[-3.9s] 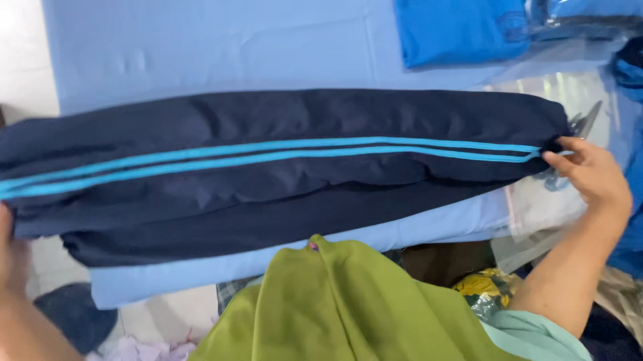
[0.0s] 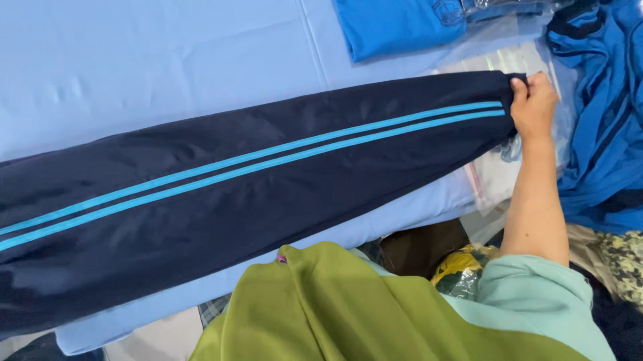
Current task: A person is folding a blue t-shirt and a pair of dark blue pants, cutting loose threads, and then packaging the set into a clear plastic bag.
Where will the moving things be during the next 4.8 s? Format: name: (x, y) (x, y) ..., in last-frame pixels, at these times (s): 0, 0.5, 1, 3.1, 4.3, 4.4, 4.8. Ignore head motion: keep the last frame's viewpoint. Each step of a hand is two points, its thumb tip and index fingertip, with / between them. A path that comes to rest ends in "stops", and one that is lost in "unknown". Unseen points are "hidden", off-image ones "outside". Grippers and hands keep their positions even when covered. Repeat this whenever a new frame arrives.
dark blue pants with light blue stripes: (226, 191) (233, 186) (230, 185) (263, 179) (264, 175) (269, 172) (290, 162)
right hand: (517, 84)/(526, 93) (503, 106)/(513, 113) (519, 105)/(551, 100) (477, 85)/(478, 82) unknown

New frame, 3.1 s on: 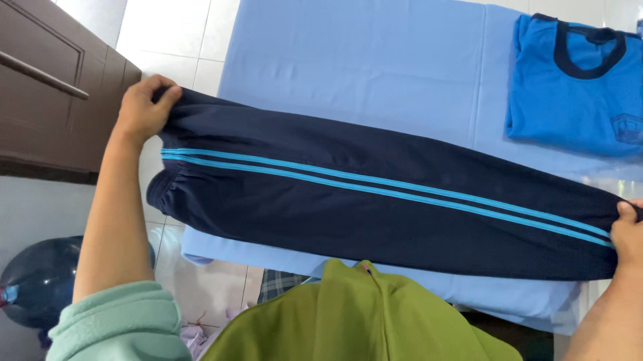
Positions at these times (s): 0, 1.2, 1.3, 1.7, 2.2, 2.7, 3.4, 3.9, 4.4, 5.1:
dark blue pants with light blue stripes: (377, 196) (382, 192) (380, 192) (393, 192) (356, 186) (297, 176) (291, 175) (423, 184) (417, 177) (420, 177)
left hand: (178, 95)/(178, 98) (159, 179)/(172, 184) (157, 179)/(164, 183) (176, 189)/(176, 167) (170, 169)/(210, 143) (141, 172)/(179, 151) (241, 194)/(221, 161) (331, 204)/(321, 150) (340, 183)/(321, 152) (352, 127)/(351, 124)

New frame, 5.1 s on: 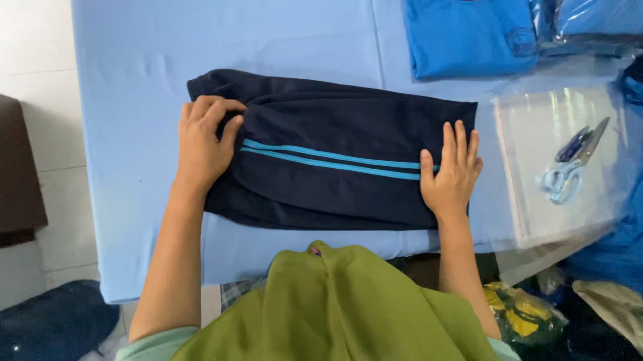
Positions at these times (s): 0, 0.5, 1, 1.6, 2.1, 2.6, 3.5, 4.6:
dark blue pants with light blue stripes: (332, 155) (333, 160) (335, 156) (264, 116) (243, 157) (256, 151) (248, 140) (270, 171)
left hand: (243, 121)/(241, 118) (208, 126)/(208, 108) (336, 191)/(327, 151) (341, 228)/(317, 180) (325, 259)/(322, 251) (297, 232)/(275, 188) (228, 158)/(259, 146) (218, 205)/(207, 206)
right hand: (425, 157)/(448, 132) (425, 161)/(445, 134) (463, 172)/(497, 164) (240, 163)/(264, 160) (248, 145)/(242, 108) (294, 125)/(295, 86) (286, 270)/(309, 274) (262, 159)/(246, 131)

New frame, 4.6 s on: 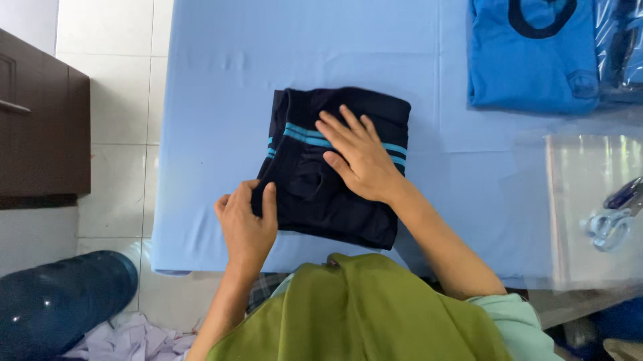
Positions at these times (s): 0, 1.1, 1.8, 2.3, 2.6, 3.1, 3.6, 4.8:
dark blue pants with light blue stripes: (332, 168) (328, 160) (327, 165) (335, 165) (359, 161) (359, 130) (362, 130) (353, 128)
folded blue t-shirt with dark collar: (532, 50) (532, 50) (532, 50) (532, 50) (532, 50) (532, 50) (532, 50) (467, 146)
left hand: (276, 193)/(265, 193) (322, 204)/(320, 174) (311, 181)/(280, 136) (307, 176)/(277, 162) (362, 196)/(345, 168) (416, 177)/(430, 138) (413, 180)/(427, 141) (460, 110)/(427, 78)
right hand: (330, 155)/(320, 128) (347, 70)/(346, 71) (350, 63)/(342, 72) (408, 185)/(405, 186) (446, 183)/(399, 113) (424, 117)/(409, 118) (517, 120)/(528, 68) (509, 120)/(528, 128)

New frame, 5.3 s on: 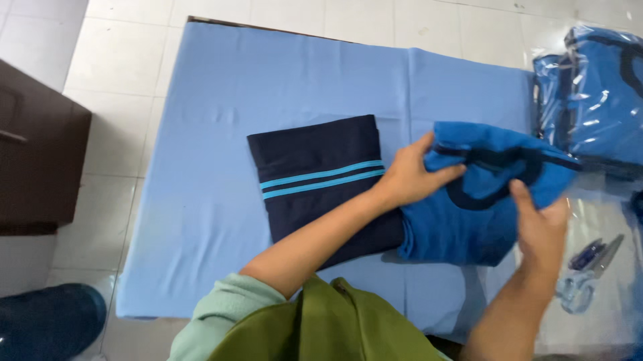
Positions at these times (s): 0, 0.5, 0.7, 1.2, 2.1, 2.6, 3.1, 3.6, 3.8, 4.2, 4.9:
dark blue pants with light blue stripes: (321, 186) (321, 186) hidden hidden (324, 195) (256, 211) (235, 209) (230, 189) stops
folded blue t-shirt with dark collar: (480, 196) (351, 202) (326, 199) (324, 198) (447, 166) (454, 163) (452, 163) (445, 163) (445, 161) (440, 165) (462, 174)
left hand: (461, 174)/(454, 147) (284, 157)/(258, 130) (268, 154)/(250, 143) (267, 180)/(252, 174) (299, 229)/(259, 219) (242, 229)/(237, 180) (222, 164)/(177, 136) (242, 196)/(183, 168) (373, 143)/(357, 110) (450, 115)/(417, 113) (455, 135)/(443, 120)
right hand: (518, 188)/(532, 178) (401, 157)/(421, 126) (349, 152)/(371, 144) (348, 159)/(364, 168) (492, 162)/(490, 163) (511, 165)/(503, 158) (521, 173)/(511, 159) (517, 168)/(506, 160) (515, 163)/(505, 158) (516, 165)/(502, 157) (547, 188)/(530, 148)

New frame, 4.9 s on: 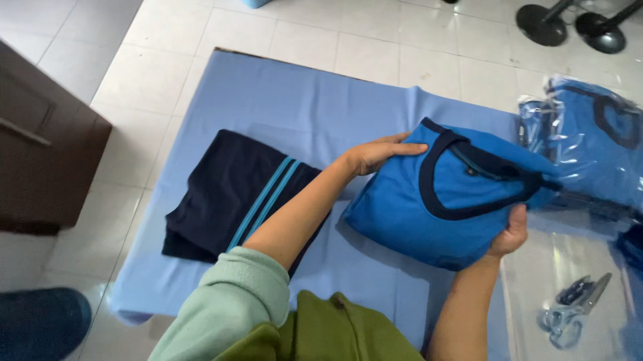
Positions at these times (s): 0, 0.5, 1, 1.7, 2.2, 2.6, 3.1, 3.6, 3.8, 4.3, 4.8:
dark blue pants with light blue stripes: (241, 201) (241, 201) (241, 201) (250, 252) (249, 239) (247, 232) (298, 227) (341, 240) stops
folded blue t-shirt with dark collar: (447, 196) (307, 205) (234, 214) (233, 218) (250, 210) (245, 209) (306, 201) (340, 226) stops
clear plastic bag: (568, 296) (568, 296) (568, 296) (568, 296) (568, 296) (568, 296) (568, 296) (568, 296) (557, 302) (588, 288) outside
left hand: (436, 153)/(430, 144) (208, 241)/(195, 213) (168, 237)/(164, 244) (165, 253)/(159, 253) (158, 228)/(162, 215) (200, 240)/(168, 239) (288, 252)/(246, 221) (253, 244)/(229, 218) (235, 232)/(208, 208) stops
right hand: (521, 209)/(507, 174) (387, 150)/(387, 139) (255, 164)/(246, 135) (250, 181)/(287, 186) (275, 182)/(309, 194) (286, 193)/(315, 204) (366, 203)/(385, 212) (474, 259)/(500, 251) (483, 266)/(496, 267) (601, 296)/(594, 306) outside

